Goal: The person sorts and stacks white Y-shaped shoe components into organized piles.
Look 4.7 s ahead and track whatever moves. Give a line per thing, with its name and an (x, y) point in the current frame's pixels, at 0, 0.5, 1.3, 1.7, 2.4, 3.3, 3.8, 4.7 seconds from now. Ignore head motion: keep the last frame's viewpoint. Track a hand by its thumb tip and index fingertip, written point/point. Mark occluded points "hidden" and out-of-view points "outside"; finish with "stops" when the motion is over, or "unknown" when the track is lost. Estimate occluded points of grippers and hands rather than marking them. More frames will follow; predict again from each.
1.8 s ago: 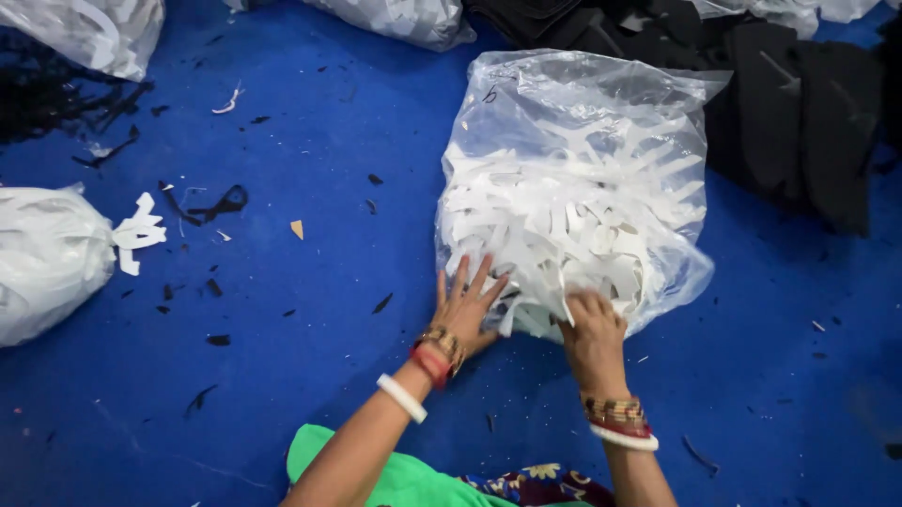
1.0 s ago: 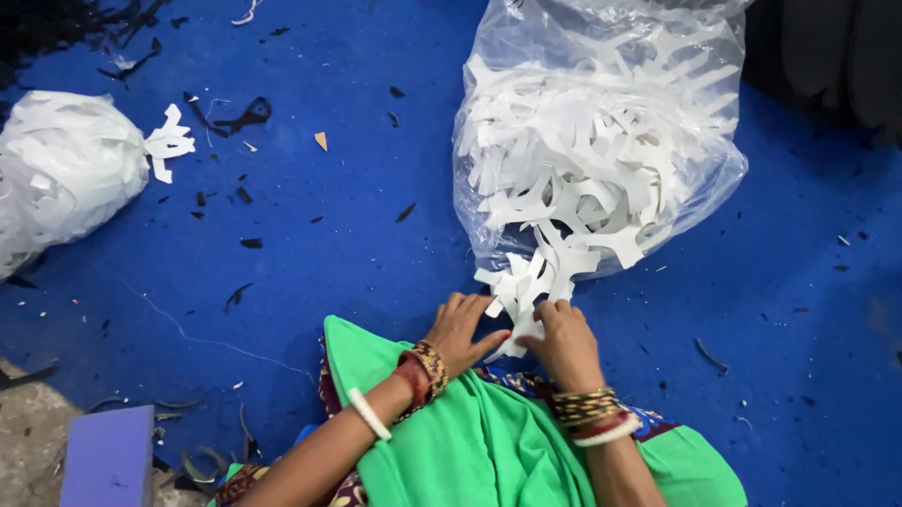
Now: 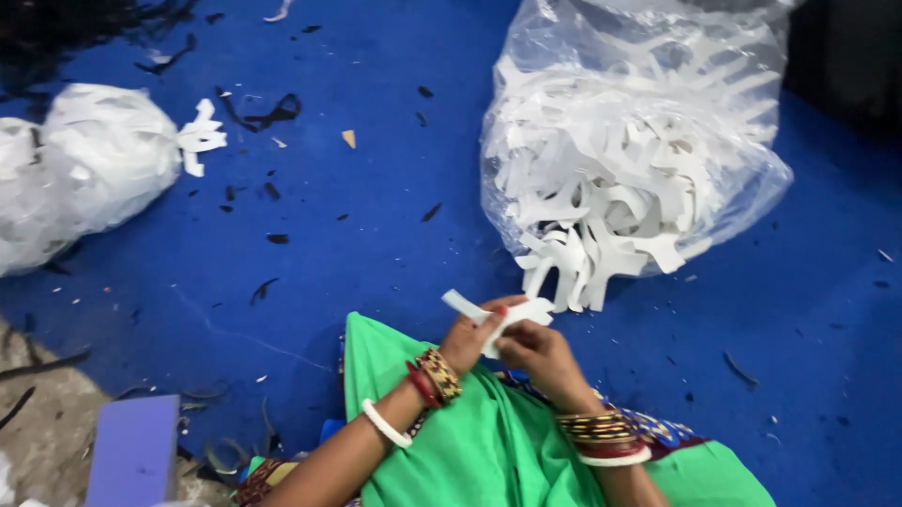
stack of white Y-shaped pieces: (500, 320) (437, 304) (459, 311) (450, 312) (451, 316) (460, 316) (463, 312) (446, 314)
white Y-shaped piece: hidden (506, 319) (475, 307) (454, 310) hidden hidden hidden hidden
white Y-shaped piece: hidden hidden hidden (556, 263) (527, 303) (471, 307) (467, 312) hidden
left hand: (504, 314)/(521, 301) (440, 289)/(453, 273) (445, 292)/(479, 288) (438, 288)/(464, 297) (456, 302)/(468, 305) (466, 332)/(482, 284) (444, 302)/(483, 290) (448, 293)/(467, 308)
right hand: (506, 343)/(501, 337) (514, 327)/(520, 300) (482, 318)/(484, 320) (574, 278)/(572, 252) (547, 312)/(545, 297) (489, 325)/(489, 312) (489, 325)/(490, 305) (574, 295)/(572, 286)

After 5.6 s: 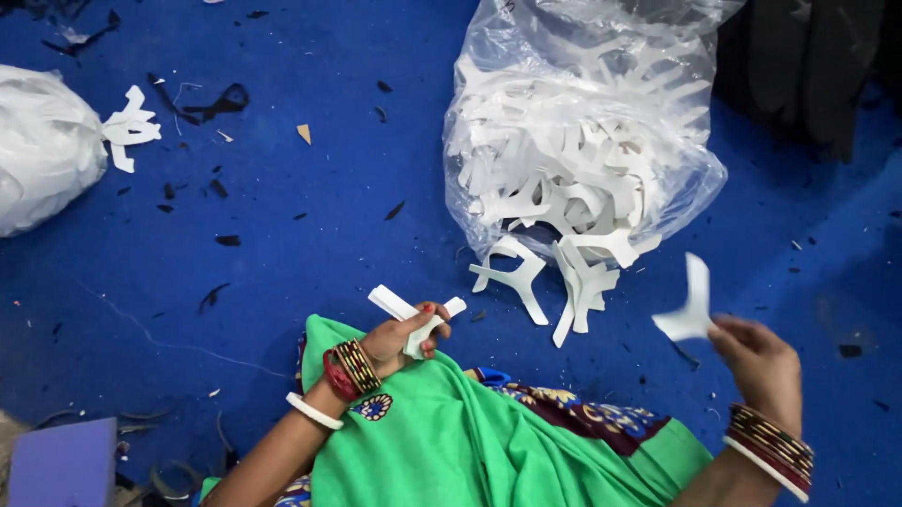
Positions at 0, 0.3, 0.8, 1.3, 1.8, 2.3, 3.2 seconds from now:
white Y-shaped piece: (691, 317) (698, 366) stops
white Y-shaped piece: (521, 276) (521, 276) (481, 301) (435, 319) (747, 310) (712, 357) (712, 357)
white Y-shaped piece: (505, 246) (505, 246) (505, 246) (505, 246) (505, 246) (505, 246) (457, 322)
left hand: (429, 307)/(445, 318) (431, 305)/(446, 315) (438, 328)/(455, 295) (434, 312)/(458, 302) (418, 293)/(439, 306) (417, 298)/(437, 310) (429, 308)/(443, 304)
right hand: (707, 331)/(725, 321) (568, 300)/(561, 274) (504, 304)/(502, 304) (451, 320)/(447, 320) (752, 327)/(746, 323) (589, 297)/(595, 282) (476, 328)/(477, 320)

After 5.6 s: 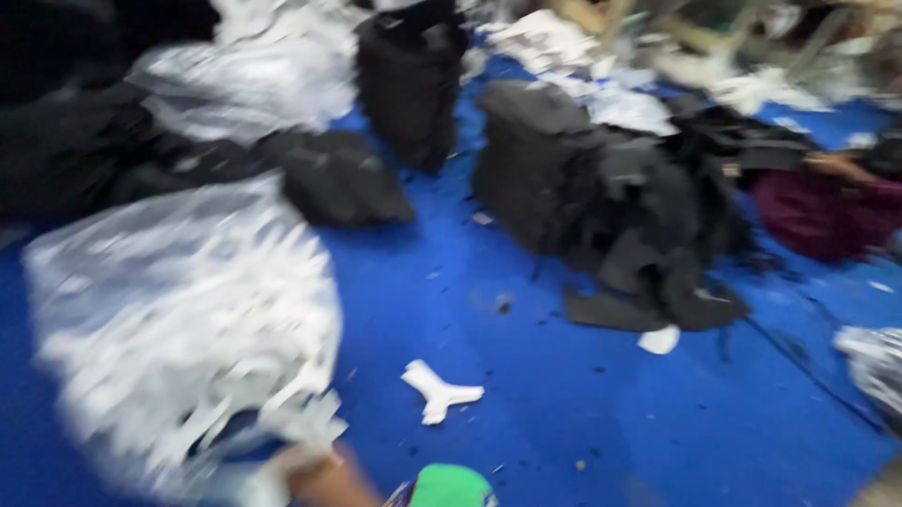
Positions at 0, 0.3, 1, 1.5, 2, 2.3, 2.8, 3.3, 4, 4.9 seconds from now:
white Y-shaped piece: hidden (413, 378) (420, 384) (260, 504) (448, 396) (441, 401) (428, 410) (428, 410) hidden hidden
white Y-shaped piece: hidden hidden hidden hidden hidden hidden (300, 444) (303, 453) (421, 391) (423, 410)
right hand: (297, 446)/(291, 438) (424, 381)/(417, 373) (432, 383)/(422, 378) (277, 491)/(272, 485) (468, 391)/(477, 400) (385, 394)/(389, 386) (323, 452)/(305, 435) (316, 462)/(315, 445) (429, 389)/(430, 375) (295, 455)/(295, 451)

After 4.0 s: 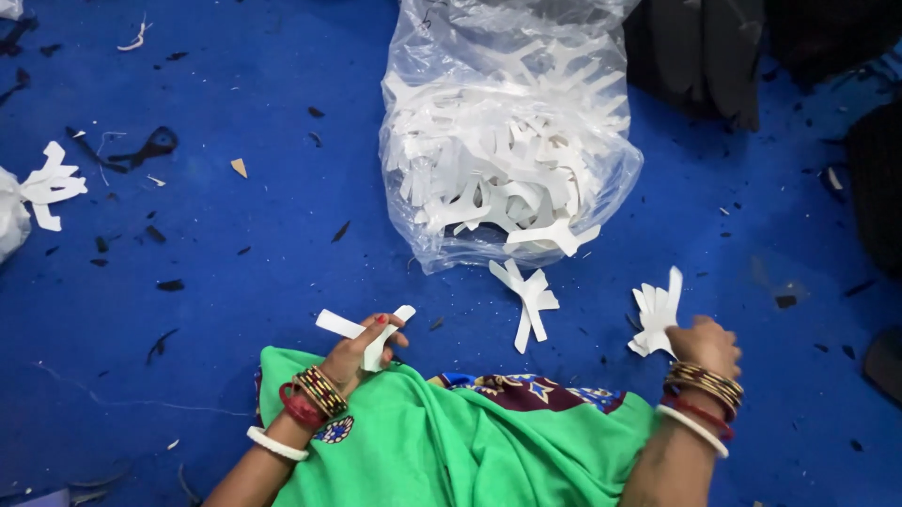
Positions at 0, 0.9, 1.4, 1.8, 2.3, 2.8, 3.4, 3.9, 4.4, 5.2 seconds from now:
stack of white Y-shaped pieces: (371, 338) (374, 344) (377, 348) (378, 340) (395, 344) (381, 339) (379, 340) (370, 335) (369, 339) (372, 331)
white Y-shaped piece: (664, 318) (657, 337) (657, 337) (657, 337) (657, 337) (657, 337) (657, 337) (657, 337) (657, 337) hidden
white Y-shaped piece: (528, 292) (528, 293) (378, 348) hidden hidden hidden hidden hidden hidden hidden
white Y-shaped piece: (533, 304) (533, 304) (533, 304) (502, 292) (370, 341) hidden hidden hidden hidden hidden
white Y-shaped piece: hidden hidden hidden hidden hidden hidden hidden (525, 306) (539, 303) (661, 334)
left hand: (382, 320)/(398, 326) (388, 326)/(403, 326) (387, 330)/(406, 325) (386, 321)/(399, 331) (390, 334)/(412, 309) (386, 323)/(400, 331) (386, 324)/(401, 332) (375, 320)/(388, 323) (378, 323)/(390, 329) (381, 320)/(392, 321)
right hand: (668, 321)/(676, 309) (538, 293)/(536, 289) (456, 322)/(461, 320) (506, 301)/(507, 291) (417, 342)/(414, 332) (501, 238)/(516, 181) (516, 216)/(498, 188) (528, 320)/(531, 296) (540, 307)/(541, 303) (535, 306)/(538, 296)

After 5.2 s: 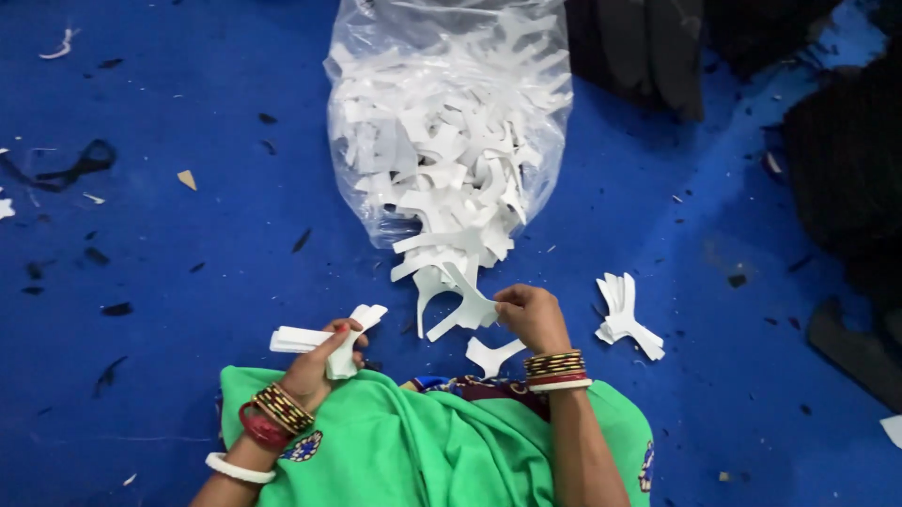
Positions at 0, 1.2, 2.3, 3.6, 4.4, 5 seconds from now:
white Y-shaped piece: (474, 308) (630, 308) hidden hidden hidden hidden
white Y-shaped piece: (490, 358) (490, 358) (614, 296) (620, 309) (620, 309) hidden
white Y-shaped piece: hidden (427, 291) (427, 291) (385, 322) (351, 344) hidden
white Y-shaped piece: hidden hidden hidden hidden (435, 282) (334, 349)
left hand: (344, 330)/(355, 330) (347, 333)/(358, 336) (346, 333)/(357, 334) (358, 347)/(370, 312) (356, 332)/(360, 347) (358, 356)/(367, 347)
right hand: (500, 305)/(502, 294) (622, 321)/(648, 311) (622, 302)/(635, 290) (395, 337)/(391, 334) (459, 309)/(456, 285) (340, 364)/(327, 341)

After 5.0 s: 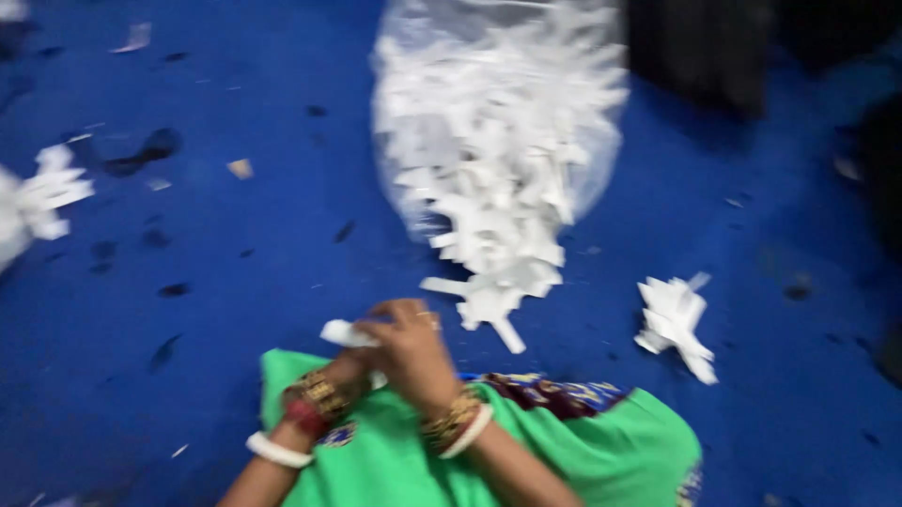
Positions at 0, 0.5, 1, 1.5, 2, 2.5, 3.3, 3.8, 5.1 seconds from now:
stack of white Y-shaped pieces: (361, 345) (380, 351) (386, 349) (377, 349) (379, 351) (381, 348) (390, 346) (390, 338) (381, 335)
white Y-shaped piece: (369, 338) (385, 345) (399, 349) (589, 280) (670, 313) (671, 328) (671, 328) (671, 328) hidden
white Y-shaped piece: hidden hidden hidden hidden hidden (516, 280) (434, 337) (397, 336) (381, 335)
left hand: (390, 345)/(400, 338) (385, 356)/(394, 349) (390, 334)/(415, 332) (394, 338)/(408, 331) (397, 340)/(409, 335) (396, 341)/(408, 333) (410, 351)/(421, 320) (390, 321)/(418, 309) (394, 330)/(405, 329)
right hand: (375, 354)/(364, 330) (386, 345)/(387, 335) (422, 351)/(422, 325) (620, 300)/(622, 285) (652, 320)/(670, 307) (533, 288)/(525, 265) (433, 332)/(436, 329) (404, 338)/(409, 330) (607, 315)/(623, 304)

